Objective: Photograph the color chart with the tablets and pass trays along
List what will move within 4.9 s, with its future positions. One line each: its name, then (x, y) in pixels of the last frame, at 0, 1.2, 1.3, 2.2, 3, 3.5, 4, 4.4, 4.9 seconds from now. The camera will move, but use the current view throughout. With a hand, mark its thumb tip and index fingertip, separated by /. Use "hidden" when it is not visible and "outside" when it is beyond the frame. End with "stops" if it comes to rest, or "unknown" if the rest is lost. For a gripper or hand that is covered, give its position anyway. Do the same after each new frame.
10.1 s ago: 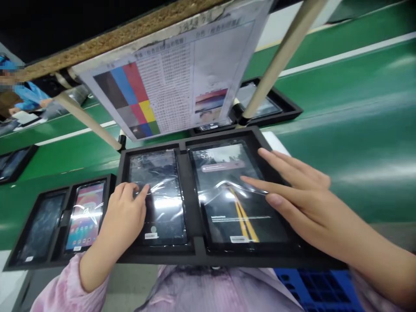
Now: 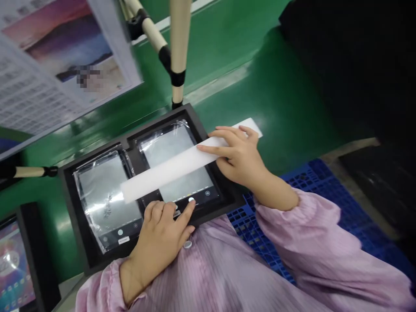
white foam strip: (192, 160) (233, 134) (238, 131) (250, 142) stops
black foam tablet tray: (140, 186) (140, 186) (140, 186) (129, 223) hidden hidden hidden hidden hidden
tablet with handwriting on its film: (107, 201) (107, 201) (107, 201) (107, 201) (113, 203) (67, 234) (6, 267) (32, 233) (35, 232)
left hand: (187, 222)/(192, 202) (128, 249)/(130, 232) (130, 248)/(131, 229) (91, 246)/(77, 231) (69, 244)/(72, 217) outside/(3, 283) unknown

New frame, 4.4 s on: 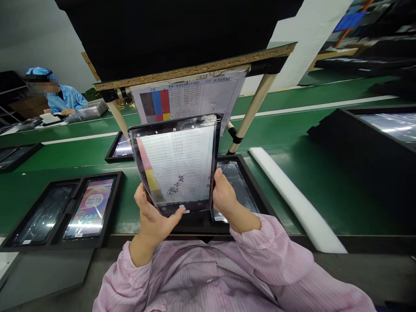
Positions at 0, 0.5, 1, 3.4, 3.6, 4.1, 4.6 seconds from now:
tablet with handwriting on its film: (176, 167) (177, 167) (177, 175) (170, 192) stops
black tablet: (235, 189) (235, 189) (235, 189) (204, 171) (182, 168) (182, 160) (183, 160)
left hand: (180, 206)/(140, 196) (183, 208)/(141, 196) (139, 194)/(135, 178) (179, 197)/(170, 180) (183, 196)/(151, 175) (185, 197)/(145, 176) (189, 199)/(145, 177)
right hand: (216, 167)/(190, 170) (217, 167)/(191, 165) (221, 172)/(189, 173) (243, 194)/(243, 161) (234, 177)/(204, 170) (221, 166)/(197, 169) (222, 165)/(193, 170)

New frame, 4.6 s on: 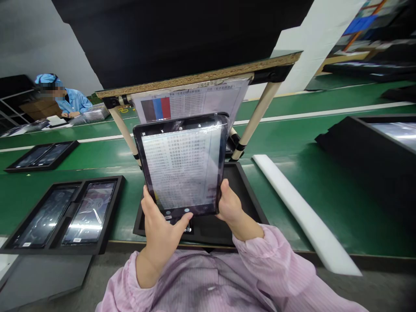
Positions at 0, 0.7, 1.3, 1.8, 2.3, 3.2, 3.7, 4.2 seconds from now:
black foam tablet tray: (202, 227) (202, 227) (202, 227) (202, 227) (202, 227) (202, 227) (207, 190) (205, 183)
black foam tablet tray: (234, 139) (234, 139) (234, 139) (234, 139) (234, 139) (234, 139) (234, 139) (269, 120)
black tablet: (183, 167) (199, 203) (226, 206) stops
left hand: (188, 209)/(144, 186) (163, 201)/(158, 187) (206, 194)/(202, 191) (165, 204)/(168, 198) (167, 202)/(167, 195) (190, 180)/(190, 175) (209, 164)/(206, 161) (209, 166)/(207, 164)
right hand: (223, 176)/(193, 178) (266, 191)/(248, 151) (269, 191)/(248, 184) (233, 197)/(222, 194) (255, 205)/(242, 205) (259, 226)/(260, 202) (308, 144)/(303, 148) (295, 128)/(294, 130)

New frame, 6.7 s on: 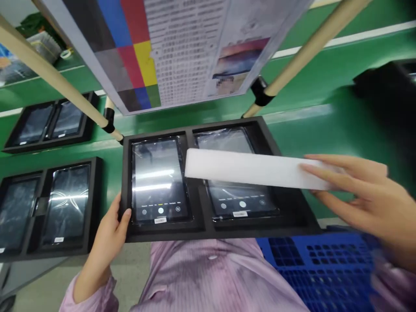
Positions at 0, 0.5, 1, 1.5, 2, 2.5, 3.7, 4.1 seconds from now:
white foam strip: (266, 171) (244, 166) (253, 164) (256, 165) (290, 166) (324, 168) stops
black foam tablet tray: (196, 180) (194, 177) (194, 177) (194, 177) (194, 177) (198, 178) (264, 274) (264, 274)
black tablet: (158, 182) (158, 182) (158, 182) (158, 182) (158, 182) (158, 182) (161, 178) (164, 155)
left hand: (128, 208)/(122, 190) (153, 228)/(158, 213) (249, 229)/(248, 210) (191, 233)/(201, 217) (172, 230)/(174, 213) (146, 226)/(129, 208) (111, 239)/(115, 200) (122, 236)/(111, 198)
right hand: (315, 183)/(309, 163) (275, 165)/(253, 158) (287, 164)/(259, 157) (291, 168)/(265, 159) unknown

